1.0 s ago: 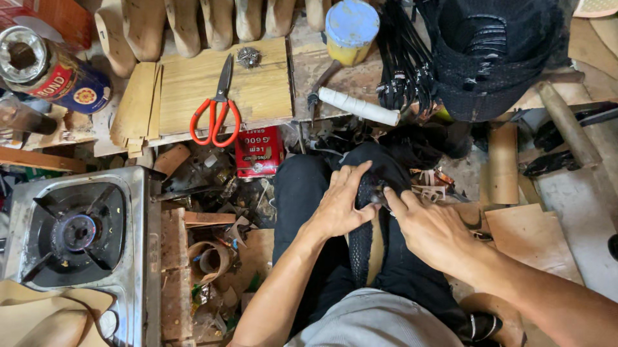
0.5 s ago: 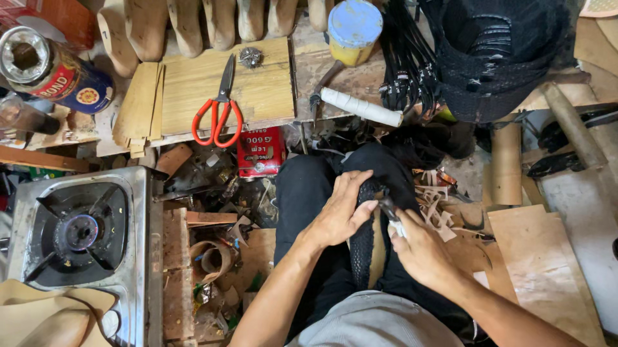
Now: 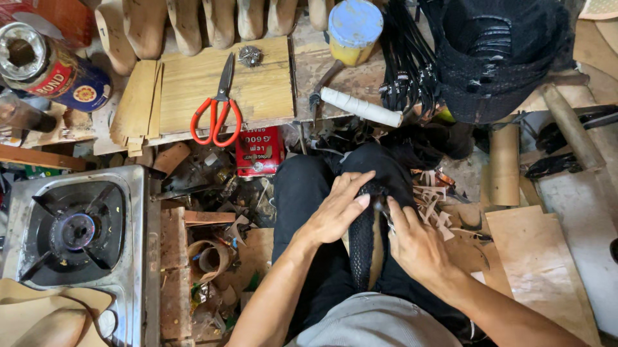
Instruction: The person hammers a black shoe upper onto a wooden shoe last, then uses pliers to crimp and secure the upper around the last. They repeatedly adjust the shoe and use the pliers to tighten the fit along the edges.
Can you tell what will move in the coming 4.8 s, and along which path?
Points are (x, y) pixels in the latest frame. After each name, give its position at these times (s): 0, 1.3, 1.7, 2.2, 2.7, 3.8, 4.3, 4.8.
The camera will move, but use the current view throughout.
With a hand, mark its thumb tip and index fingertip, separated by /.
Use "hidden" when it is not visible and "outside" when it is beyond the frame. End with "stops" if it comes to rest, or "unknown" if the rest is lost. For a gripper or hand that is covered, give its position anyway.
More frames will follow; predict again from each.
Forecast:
black shoe upper on wooden last: (367, 237) (360, 237) (362, 238) (359, 238) (313, 207) (325, 243) (310, 211) (331, 189)
metal pliers with white-wrapped handles: (387, 214) (426, 233) (376, 214) (398, 232) (339, 200) (337, 232) (350, 249) (383, 274)
left hand: (368, 204)/(372, 173) (340, 182)/(357, 180) (340, 182)/(357, 180) (339, 185)/(354, 183) (308, 181)/(300, 158) (314, 215)/(306, 193) (277, 213)/(280, 194) (266, 187)/(274, 173)
right hand: (391, 229)/(389, 195) (404, 225)/(397, 212) (373, 223)/(382, 222) (383, 224)/(381, 226) (335, 209)/(343, 212) (339, 234)/(334, 211) (358, 256)/(349, 240) (381, 278)/(377, 261)

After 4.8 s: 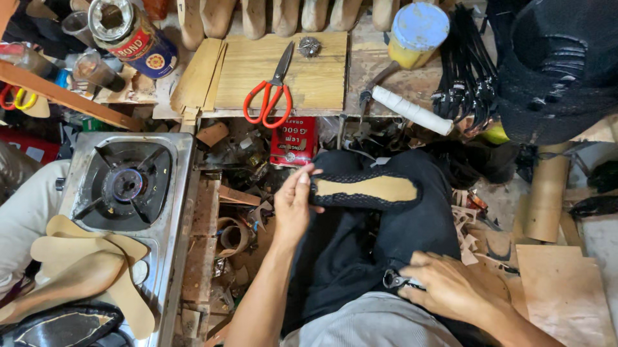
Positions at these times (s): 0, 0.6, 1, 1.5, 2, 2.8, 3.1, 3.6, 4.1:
black shoe upper on wooden last: (365, 190) (378, 195) (384, 196) (376, 195) (381, 196) stops
metal pliers with white-wrapped handles: (406, 282) (420, 288) stops
hammer with white-wrapped handle: (402, 107) (402, 107) (402, 107) (403, 130) (385, 211) (373, 218) (369, 212) (400, 250) (396, 219)
left hand: (302, 176)/(311, 165) (347, 222)/(340, 174) (348, 219)/(344, 180) (346, 217)/(342, 186) (349, 220)/(338, 180) (349, 219)/(333, 181) (351, 217)/(335, 181) (344, 218)/(332, 177) (349, 216)/(334, 179)
right hand: (402, 287)/(399, 270) (396, 220)/(395, 195) (409, 150)/(414, 128) (397, 144)/(404, 115) (385, 226)/(383, 212) (371, 235)/(366, 211) (371, 230)/(370, 214) (378, 241)/(377, 214) (394, 230)/(395, 219)

